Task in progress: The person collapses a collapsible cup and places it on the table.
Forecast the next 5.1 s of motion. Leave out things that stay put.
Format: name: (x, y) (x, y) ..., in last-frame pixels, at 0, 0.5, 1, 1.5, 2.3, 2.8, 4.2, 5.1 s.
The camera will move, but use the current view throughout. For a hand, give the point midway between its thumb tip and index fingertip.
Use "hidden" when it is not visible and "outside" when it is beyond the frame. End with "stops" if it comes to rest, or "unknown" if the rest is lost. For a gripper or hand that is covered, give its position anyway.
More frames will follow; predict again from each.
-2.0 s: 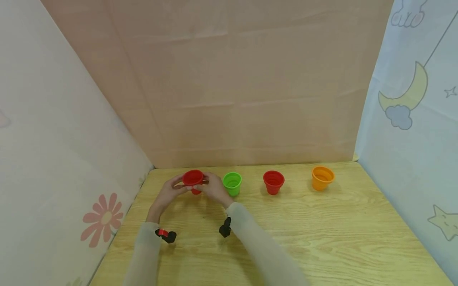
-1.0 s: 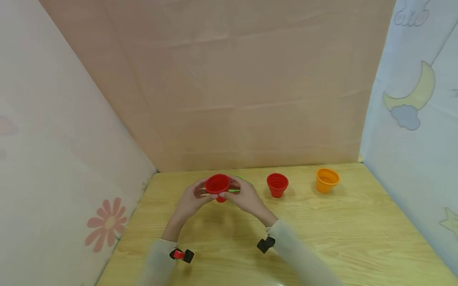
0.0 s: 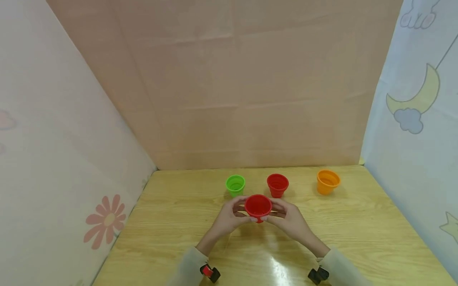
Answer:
red collapsible cup: (258, 207) (261, 206) (262, 206) (262, 211) (263, 214) (261, 218) (261, 214) (260, 223)
right hand: (266, 210) (269, 210) (269, 209) (270, 209) (270, 210) (273, 207) (274, 214) (267, 220)

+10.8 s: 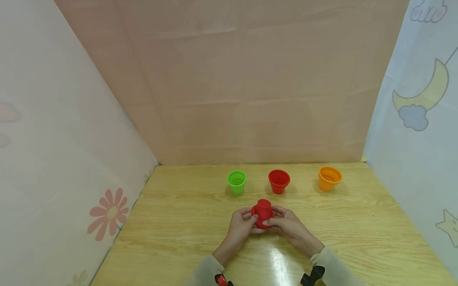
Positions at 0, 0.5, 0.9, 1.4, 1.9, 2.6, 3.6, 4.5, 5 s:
red collapsible cup: (263, 214) (266, 215) (266, 213) (264, 214) (266, 219) (266, 223) stops
left hand: (262, 216) (264, 217) (264, 215) (263, 217) (264, 218) (267, 221) (269, 221) (269, 222) (265, 224)

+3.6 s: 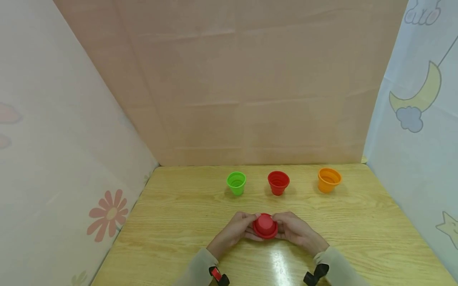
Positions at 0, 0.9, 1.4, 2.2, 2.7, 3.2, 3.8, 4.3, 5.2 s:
red collapsible cup: (266, 226) (268, 226) (265, 225) (261, 219) (263, 220) stops
left hand: (268, 222) (268, 223) (264, 225) (260, 218) (264, 219) (264, 222) (264, 219) (266, 222) (266, 223)

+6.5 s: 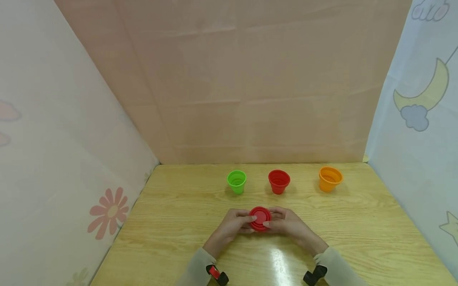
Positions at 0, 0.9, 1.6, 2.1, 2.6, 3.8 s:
left hand: (262, 220) (259, 220) (252, 215) (253, 219) (254, 217) (253, 222)

